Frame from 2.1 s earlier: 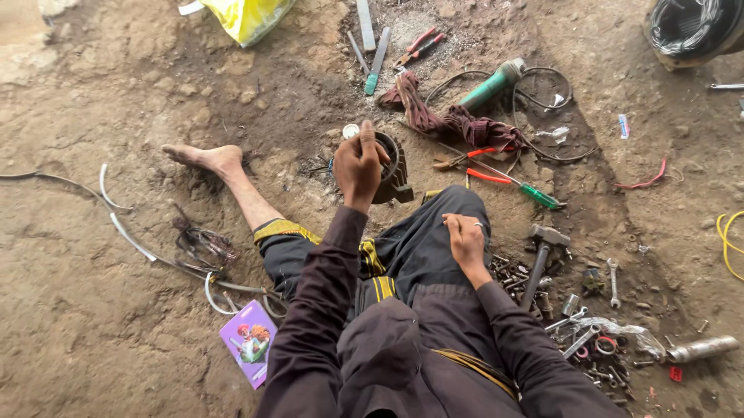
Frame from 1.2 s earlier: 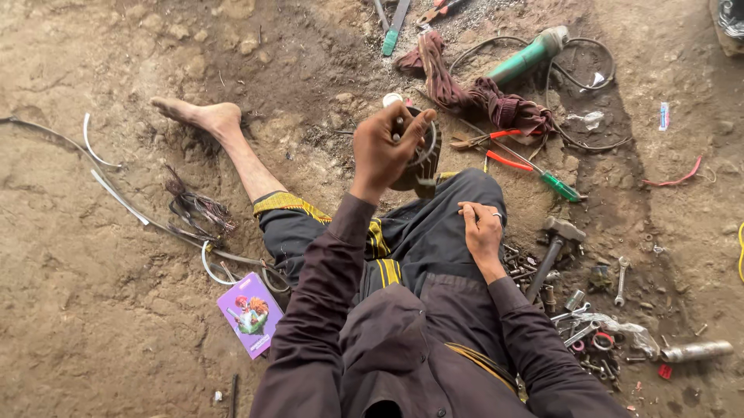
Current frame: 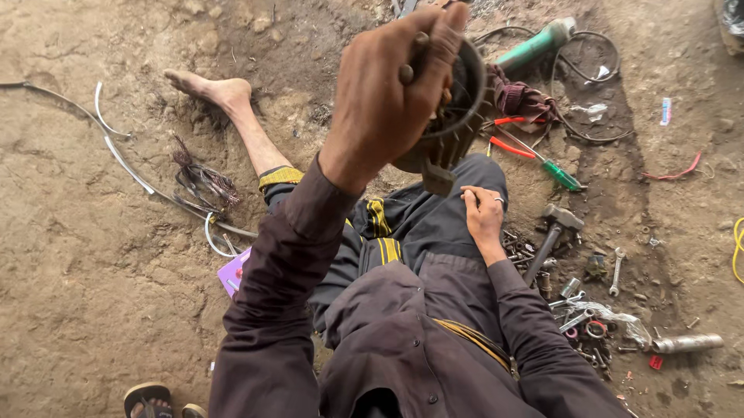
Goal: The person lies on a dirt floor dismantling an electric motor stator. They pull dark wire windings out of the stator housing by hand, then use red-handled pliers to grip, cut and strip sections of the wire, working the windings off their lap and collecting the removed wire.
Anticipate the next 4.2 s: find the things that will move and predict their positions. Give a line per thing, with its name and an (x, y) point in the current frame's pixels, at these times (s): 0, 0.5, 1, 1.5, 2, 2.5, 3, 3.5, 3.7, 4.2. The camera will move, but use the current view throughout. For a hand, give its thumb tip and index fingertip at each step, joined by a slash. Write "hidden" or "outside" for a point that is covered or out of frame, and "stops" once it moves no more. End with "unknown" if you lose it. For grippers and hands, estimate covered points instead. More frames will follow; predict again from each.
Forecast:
finned motor stator housing: (448, 110) (419, 120) (408, 128) (411, 127) (384, 109) (390, 129) (397, 130) (401, 134) (408, 129) (428, 151)
long metal rod tool: (413, 67) (406, 92) (404, 101) (408, 90) (363, 78) (379, 101) (384, 98) (388, 96) (396, 92) (420, 124)
left hand: (439, 36)/(440, 62) (434, 77)/(425, 87) (431, 120)/(421, 98) (438, 87)/(427, 77) (397, 52)/(395, 41) (411, 75)/(420, 67) (405, 51)/(409, 70) (409, 59)/(414, 79) (422, 62)/(422, 74) (449, 93)/(443, 115)
right hand: (464, 180)/(459, 177) (460, 183)/(456, 179) (456, 182)/(453, 176) (458, 183)/(455, 177) (454, 174)/(452, 168) (446, 178)/(445, 170) (446, 187)/(445, 183) (449, 183)/(448, 178) stops

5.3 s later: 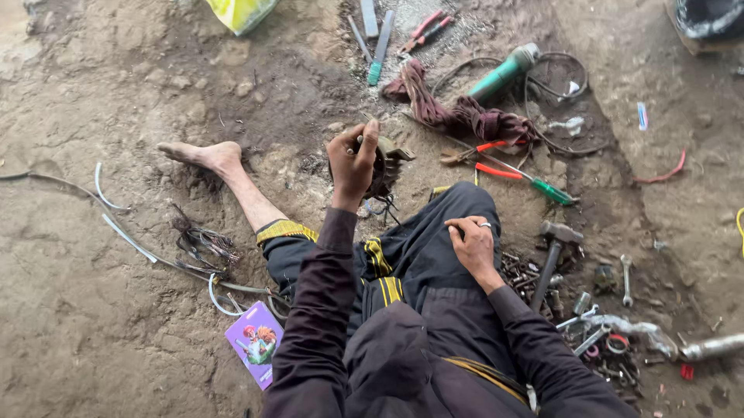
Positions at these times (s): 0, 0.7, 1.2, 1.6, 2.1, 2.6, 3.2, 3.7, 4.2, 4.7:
finned motor stator housing: (379, 170) (380, 159) (388, 184) (399, 186) (389, 205) (392, 226) (383, 219) stops
long metal rod tool: (356, 147) (368, 127) (368, 162) (369, 153) (368, 155) (368, 157) (397, 174) (389, 188) (417, 178) (492, 91)
loop of dark wire windings: hidden hidden hidden hidden hidden hidden (398, 156) (383, 177) (265, 174) (283, 276)
left hand: (377, 118)/(381, 136) (402, 123)/(395, 119) (378, 130)/(389, 156) (379, 130)/(396, 144) (388, 120)/(398, 130) (384, 125)/(387, 143) (375, 166)/(390, 139) (362, 185)/(361, 172) (260, 191)/(260, 177) (270, 279)/(273, 269)
right hand: (447, 221)/(444, 216) (442, 219)/(439, 212) (444, 220)/(441, 214) (446, 220)/(443, 214) (446, 216)/(444, 211) (447, 219)/(451, 213) (388, 177)/(389, 148) (377, 191)/(377, 178) (397, 190)/(394, 183) (459, 102)/(451, 97)

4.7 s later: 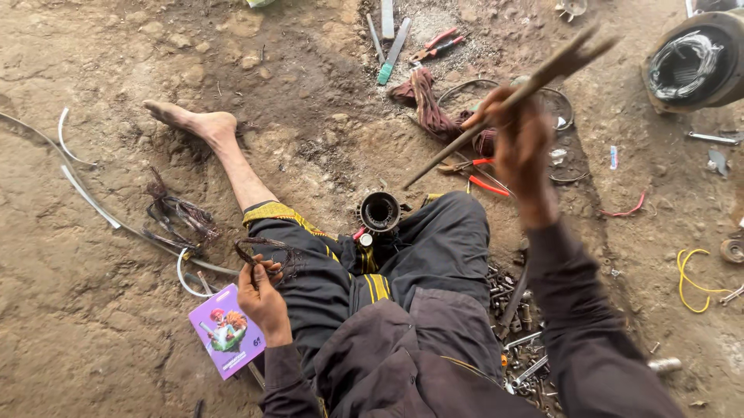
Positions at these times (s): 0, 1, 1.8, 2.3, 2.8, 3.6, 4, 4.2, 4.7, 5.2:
finned motor stator housing: (380, 214) (380, 214) (373, 206) (337, 169) (344, 171) stops
long metal rod tool: (502, 109) (475, 199) stops
loop of dark wire windings: (270, 258) (326, 226) (278, 280) (267, 265) (292, 261) (299, 263) (299, 256) (299, 254) (300, 267) (294, 262)
left hand: (256, 259)/(260, 249) (315, 232)/(324, 224) (263, 287)/(266, 277) (256, 276)/(262, 267) (279, 271)/(285, 262) (286, 275)/(293, 266) (287, 267)/(293, 259) (287, 265)/(293, 258) (286, 278)/(293, 270) (282, 274)/(288, 266)
right hand: (497, 107)/(486, 102) (373, 195)/(365, 187) (349, 227)/(366, 170) (329, 148)/(354, 112) (381, 176)/(383, 166) (350, 191)/(345, 165) (350, 194)/(345, 172) (349, 192)/(345, 173) (322, 190)/(332, 159) (319, 182)/(326, 158)

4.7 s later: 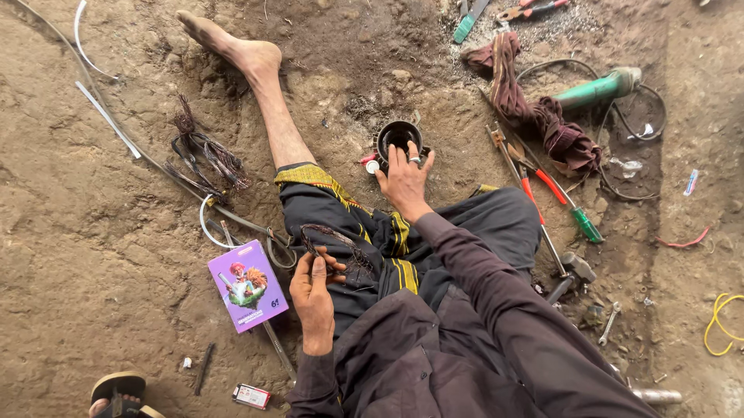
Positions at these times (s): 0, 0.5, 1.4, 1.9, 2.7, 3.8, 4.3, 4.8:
loop of dark wire windings: (335, 248) (329, 241) (402, 228) (410, 220) (427, 198) (416, 205) (370, 259) (371, 261)
left hand: (318, 259)/(326, 250) (314, 253)/(321, 244) (387, 236)/(397, 229) (386, 225)/(397, 210) (400, 236)/(407, 223) (403, 243)/(411, 240) (368, 263)/(374, 257) (367, 261)/(374, 257)
right hand: (369, 164)/(389, 131) (369, 155)/(383, 129) (418, 233)/(409, 233) (438, 211)/(423, 211) (447, 227)/(433, 213) (439, 215)/(425, 212) (419, 161)/(427, 145) (393, 143)/(378, 117)

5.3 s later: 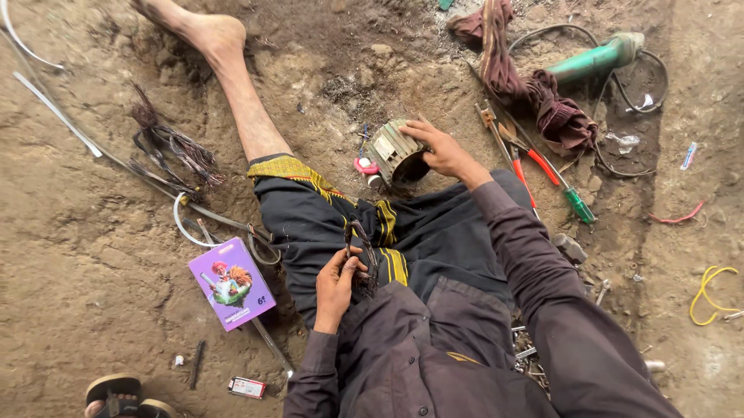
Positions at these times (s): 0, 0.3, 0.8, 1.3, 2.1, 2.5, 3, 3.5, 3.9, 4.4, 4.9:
finned motor stator housing: (399, 151) (401, 150) (401, 145) (421, 126) (429, 123) (425, 117) (423, 106) (420, 106) (420, 135) (420, 145) (417, 148)
right hand: (424, 153)/(389, 121) (402, 153)/(388, 116) (414, 140)/(385, 106) (435, 128)/(422, 87) (437, 125)/(432, 84) (434, 115)/(435, 78) (428, 102)/(454, 84) (420, 86)/(419, 60) (429, 137)/(427, 112) (433, 151)/(430, 130) (428, 161)/(426, 139)

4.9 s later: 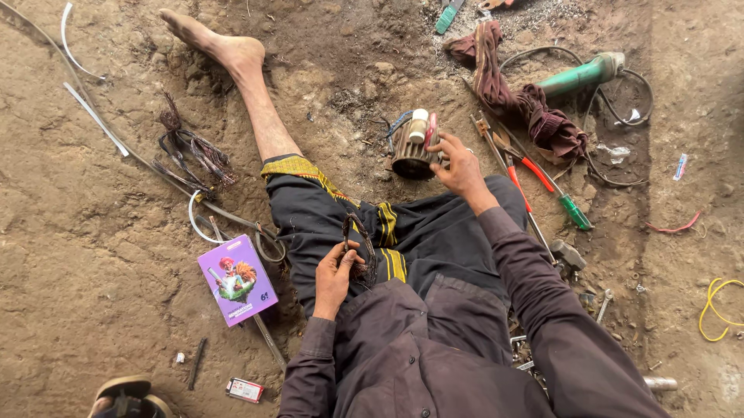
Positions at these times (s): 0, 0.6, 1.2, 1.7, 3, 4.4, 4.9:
finned motor stator housing: (415, 150) (414, 163) (394, 203) (396, 209) (403, 165) (412, 113) (412, 113)
loop of dark wire windings: (360, 245) (360, 246) (359, 245) (357, 248) (356, 245) (395, 223) (394, 222)
left hand: (356, 245)/(361, 241) (356, 247)/(361, 242) (356, 248)/(361, 244) (354, 248)/(359, 244) (352, 249)/(357, 244) (374, 236)/(389, 227) (372, 242)/(382, 223)
right hand: (426, 162)/(423, 142) (412, 189)/(424, 127) (406, 216)/(391, 198) (404, 226)/(388, 209) (406, 152)/(412, 126) (412, 234)/(402, 224) (417, 225)/(403, 215)

